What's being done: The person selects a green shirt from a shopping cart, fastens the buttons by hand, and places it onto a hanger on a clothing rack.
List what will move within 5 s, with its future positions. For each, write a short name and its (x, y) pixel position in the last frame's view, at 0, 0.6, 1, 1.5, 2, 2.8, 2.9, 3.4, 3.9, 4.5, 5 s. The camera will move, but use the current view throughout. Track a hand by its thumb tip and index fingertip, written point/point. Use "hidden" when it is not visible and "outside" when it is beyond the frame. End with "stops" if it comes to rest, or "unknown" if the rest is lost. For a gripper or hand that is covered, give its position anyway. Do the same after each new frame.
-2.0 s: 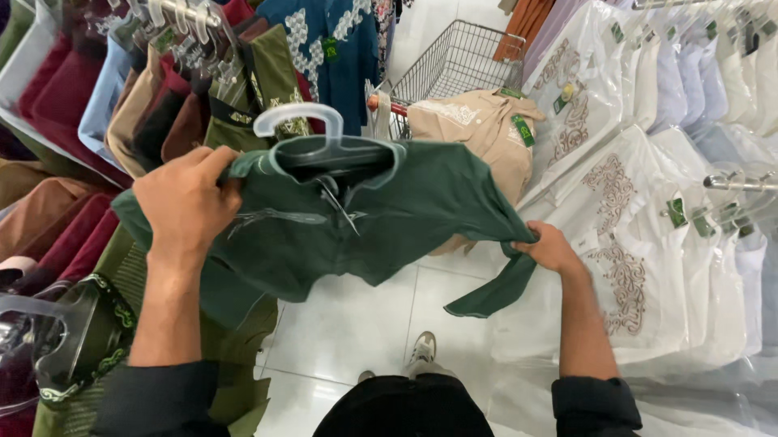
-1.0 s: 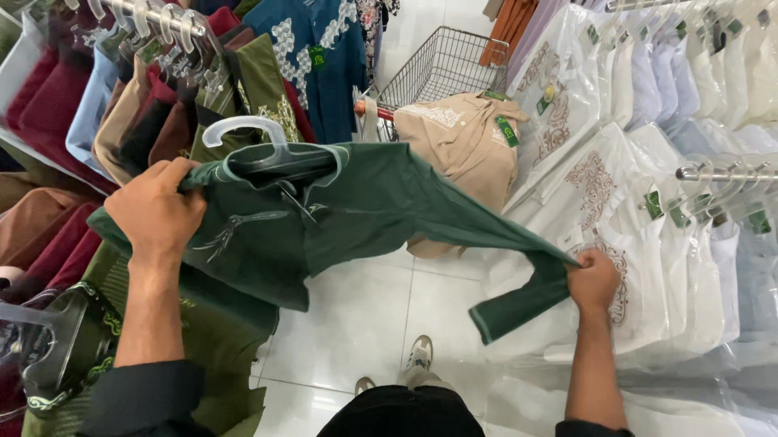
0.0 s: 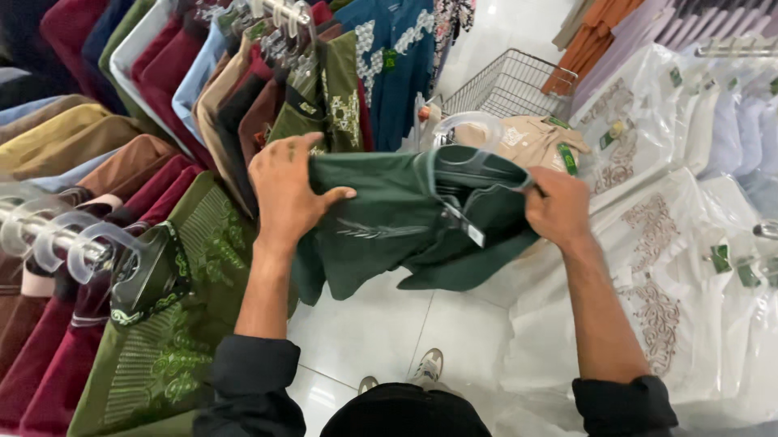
dark green shirt on a clear hanger: (432, 228) (490, 238) (521, 235) (501, 228) (440, 233) (447, 225) (442, 229) (423, 267) (441, 282) (440, 273) (450, 277)
left hand: (349, 190)/(319, 145) (346, 189)/(337, 182) (355, 202)/(354, 180) (421, 159)/(430, 150) (370, 170)/(378, 162) (367, 196)/(374, 183) (362, 204)/(370, 192) (347, 225)/(351, 215) (383, 229)/(382, 223) (396, 209)/(397, 214) (395, 229)/(374, 231)
right hand: (527, 186)/(519, 187) (618, 219)/(612, 220) (654, 233)/(644, 238) (607, 224)/(656, 204) (546, 286)/(557, 296) (503, 200)/(531, 166) (494, 198)/(507, 174) (484, 229)/(481, 209) (508, 224)/(504, 223) (517, 237)/(524, 229) (527, 229)/(533, 218)

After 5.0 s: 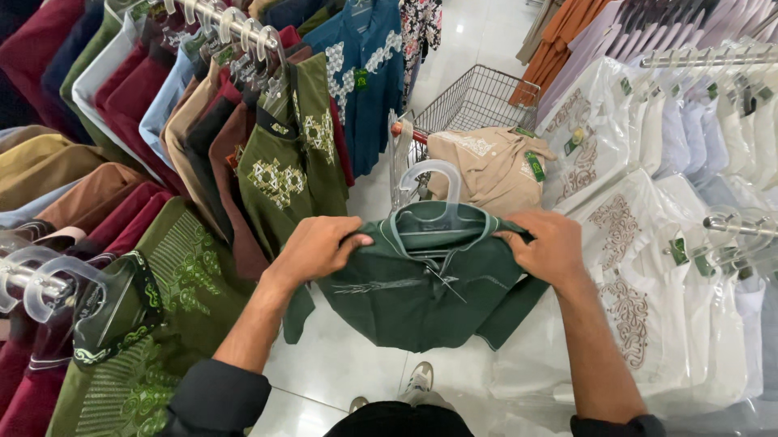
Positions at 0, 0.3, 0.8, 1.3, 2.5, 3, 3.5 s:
dark green shirt on a clear hanger: (425, 285) (415, 271) (433, 262) (425, 263) (334, 221) (326, 157) (330, 120)
left hand: (369, 242)/(348, 245) (367, 223)/(354, 223) (300, 269)/(286, 260) (397, 271)/(384, 247) (259, 188)/(240, 167) (264, 124)/(255, 129) (273, 81)/(271, 95)
right hand: (496, 234)/(500, 223) (505, 225)/(511, 208) (538, 217)/(526, 220) (512, 214)/(506, 223) (380, 163)/(377, 163) (335, 111)/(330, 112) (345, 96)/(336, 88)

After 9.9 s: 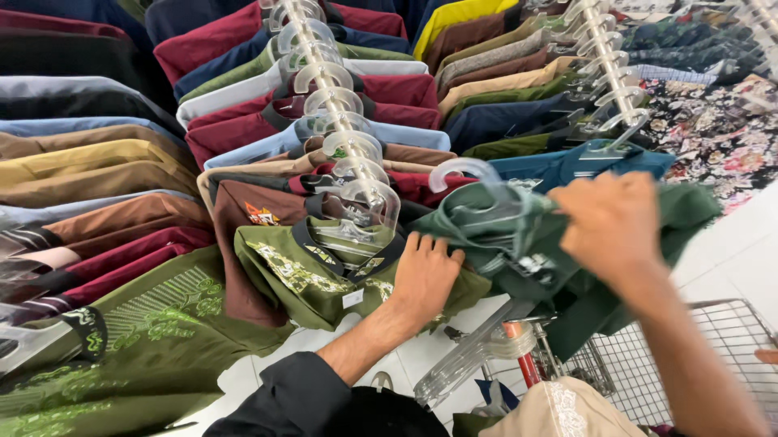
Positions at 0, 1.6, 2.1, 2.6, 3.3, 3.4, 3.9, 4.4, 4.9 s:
dark green shirt on a clear hanger: (559, 265) hidden (623, 308) (473, 395) outside outside (363, 332) (379, 271) (373, 266)
left hand: (440, 272)/(450, 258) (376, 224)/(368, 197) (397, 301)/(399, 231) (362, 405)/(366, 389) outside outside (264, 327)/(270, 316) (279, 254)/(272, 249) (271, 255)/(266, 265)

